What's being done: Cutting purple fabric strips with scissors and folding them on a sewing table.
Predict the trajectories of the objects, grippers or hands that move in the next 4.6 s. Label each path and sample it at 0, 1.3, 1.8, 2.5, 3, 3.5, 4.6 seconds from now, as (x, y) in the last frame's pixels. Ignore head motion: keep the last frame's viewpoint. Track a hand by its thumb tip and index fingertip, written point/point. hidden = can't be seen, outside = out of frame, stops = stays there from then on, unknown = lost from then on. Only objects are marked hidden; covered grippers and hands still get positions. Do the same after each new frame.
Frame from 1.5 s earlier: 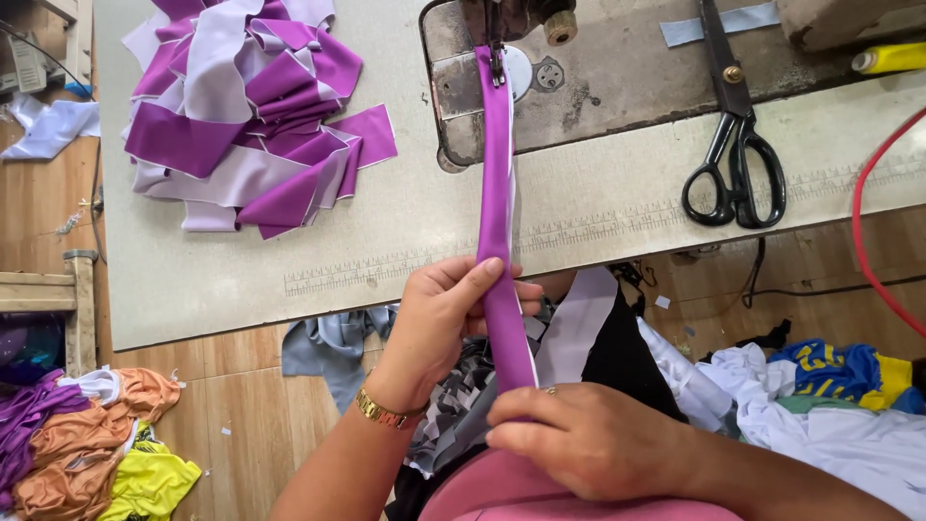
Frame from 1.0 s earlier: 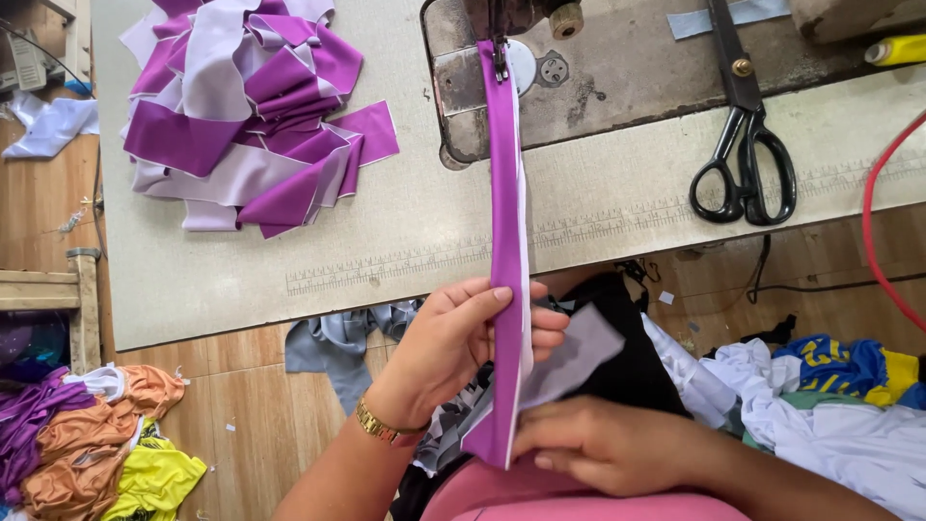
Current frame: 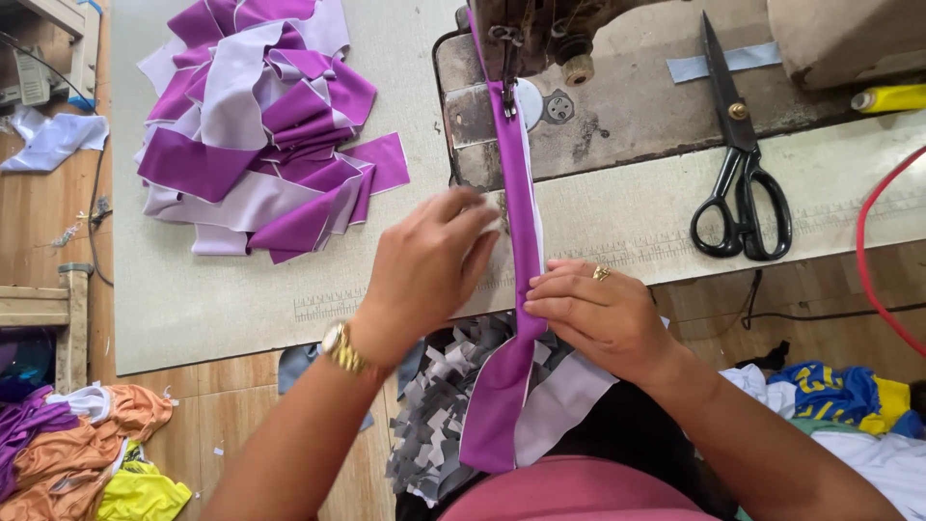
long folded purple fabric strip: (528, 282) (530, 263) (526, 242) (521, 217) (537, 192) (527, 224) (517, 252)
left hand: (492, 235)/(496, 218) (494, 196)/(510, 175) (498, 224)/(512, 198) (450, 114)/(479, 77) (481, 107)/(468, 51) (524, 266)/(513, 223) (531, 379)/(550, 384)
right hand: (531, 307)/(527, 311) (537, 254)/(533, 253) (533, 230)/(526, 227) (529, 197)/(519, 185) (540, 218)/(545, 200) (533, 344)/(543, 325) (570, 352)/(580, 343)

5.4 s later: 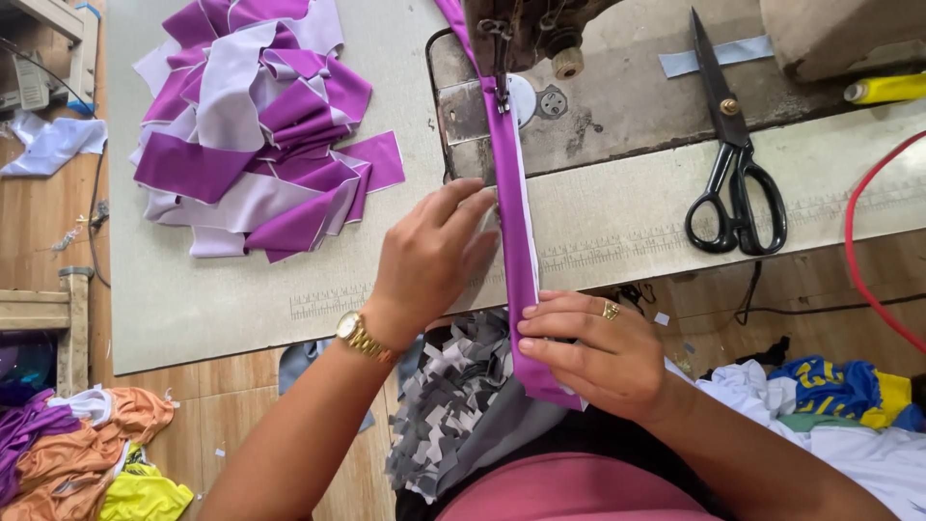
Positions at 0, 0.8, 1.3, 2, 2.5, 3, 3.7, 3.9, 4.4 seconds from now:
long folded purple fabric strip: (515, 232) (513, 221) (510, 180) (505, 153) (499, 132) stops
left hand: (492, 226)/(495, 195) (495, 261)/(512, 219) (508, 239)/(509, 184) (506, 241)/(506, 194) (501, 218)/(500, 166) (454, 83)/(464, 86) (407, 35)/(391, 15) (374, 50)/(357, 11) outside/(303, 1)
right hand: (531, 351)/(514, 349) (517, 331)/(512, 337) (528, 289)/(522, 295) (528, 259)/(521, 268) (526, 223)/(515, 233) (524, 207)/(506, 213) (523, 207)/(504, 212) (517, 212)/(505, 212) (523, 241)/(512, 217)

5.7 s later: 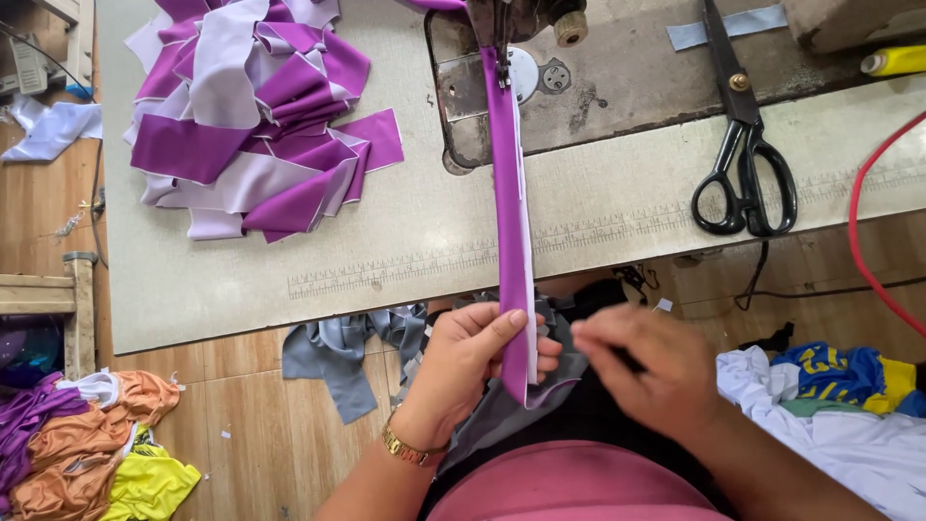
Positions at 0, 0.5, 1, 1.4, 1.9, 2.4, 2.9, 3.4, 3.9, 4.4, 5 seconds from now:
long folded purple fabric strip: (503, 137) (505, 133) (502, 122) (503, 112) (499, 107) (498, 102) (500, 101) (499, 99) (504, 102) (504, 109) (513, 174)
left hand: (523, 315)/(535, 329) (537, 323)/(539, 330) (506, 188)/(508, 182) (505, 192)/(507, 190) (503, 200)/(503, 197) (503, 170)/(502, 163) (497, 164)/(503, 149) (484, 167)/(494, 151) (476, 136)/(489, 116) (471, 52)/outside (507, 233)/(517, 203)
right hand: (579, 339)/(576, 332) (533, 305)/(511, 289) (520, 285)/(509, 287) (515, 281)/(504, 288) (516, 280)/(506, 287) (526, 238)/(518, 245) (523, 212)/(511, 222) (522, 198)/(509, 203) (521, 192)/(505, 177) (516, 216)/(538, 201) (510, 329)/(515, 322)

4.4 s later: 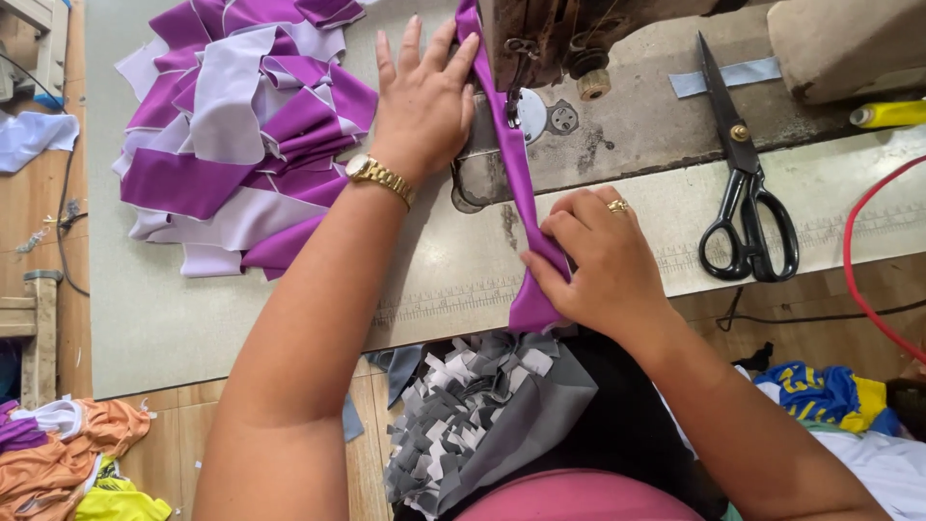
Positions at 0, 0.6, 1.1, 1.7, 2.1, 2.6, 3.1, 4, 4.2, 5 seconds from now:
long folded purple fabric strip: (512, 148) (527, 216) (521, 239) (529, 231) (527, 226) (525, 224) (520, 208) (523, 201) (522, 195) (517, 209)
left hand: (478, 89)/(476, 34) (521, 275)/(527, 242) (525, 328)/(527, 308) (505, 318)/(504, 323) (496, 227)/(512, 208) (482, 225)/(512, 208) (485, 198)/(505, 181) (486, 200)/(505, 184) (482, 180)/(501, 161) (512, 300)/(494, 262)
right hand: (526, 255)/(548, 240) (526, 374)/(531, 367) (544, 447)/(534, 414) (549, 335)/(533, 329) (543, 322)/(530, 329) (541, 324)/(527, 333) (546, 285)/(529, 293) (537, 255)/(527, 258) (539, 231)/(526, 235) (586, 309)/(589, 288)

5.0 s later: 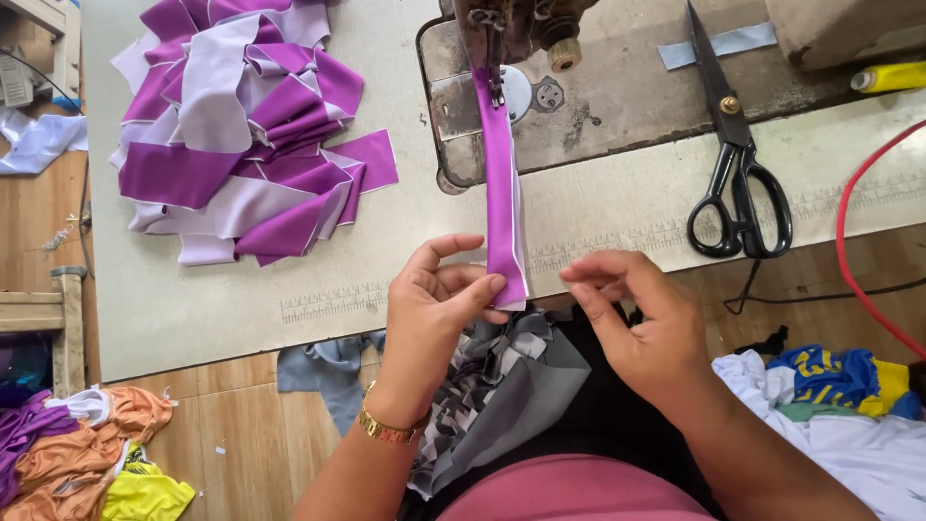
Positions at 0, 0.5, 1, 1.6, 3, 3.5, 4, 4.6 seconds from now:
long folded purple fabric strip: (501, 188) (511, 193) (518, 191) (510, 182) (507, 183) (506, 171) (503, 150) (497, 130)
left hand: (497, 279)/(480, 242) (524, 300)/(505, 248) (536, 293)/(540, 283) (533, 292)/(532, 295) (479, 186)/(494, 159) (470, 190)/(497, 171) (467, 198)/(497, 179) (509, 207)/(502, 168)
right hand: (570, 286)/(572, 265) (540, 303)/(560, 278) (541, 302)/(575, 253) (537, 283)/(527, 283) (522, 278)/(520, 283) (525, 253)/(520, 256) (525, 225)/(516, 221) (523, 181)/(511, 177)

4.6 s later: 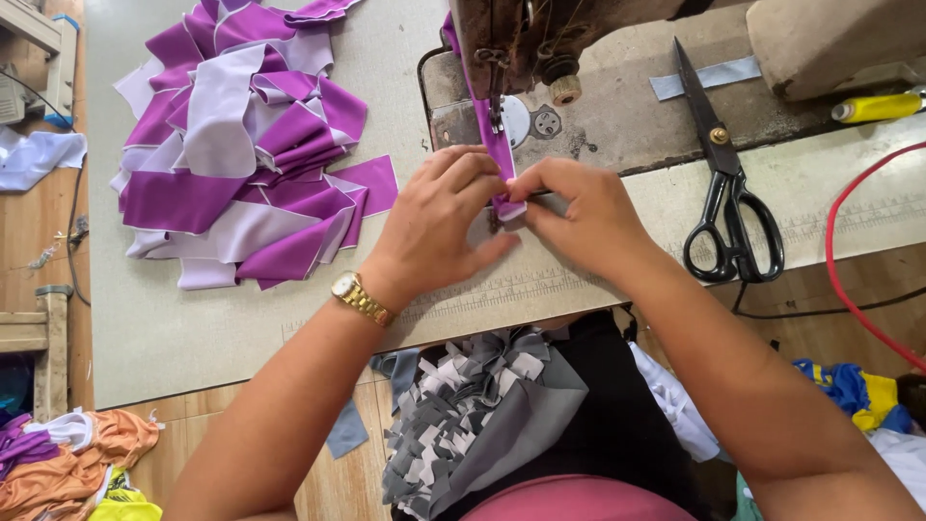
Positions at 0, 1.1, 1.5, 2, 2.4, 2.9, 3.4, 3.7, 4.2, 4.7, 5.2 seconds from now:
long folded purple fabric strip: (499, 156) (496, 159) (496, 151) (497, 148) (494, 146) (492, 136) (488, 122) (489, 121) (487, 114) stops
left hand: (511, 230)/(504, 193) (501, 212)/(498, 210) (497, 196)/(496, 196) (487, 198)/(495, 162) (484, 201)/(489, 175) (480, 187)/(490, 156) (475, 175)/(491, 143) (479, 176)/(493, 146) (476, 173)/(491, 137) stops
right hand: (524, 206)/(513, 201) (512, 210)/(511, 214) (518, 203)/(517, 196) (505, 208)/(510, 166) (506, 208)/(512, 172) (498, 207)/(513, 156) (775, 125)/(827, 74) (797, 134)/(897, 63) (789, 125)/outside (787, 126)/outside (787, 124)/outside

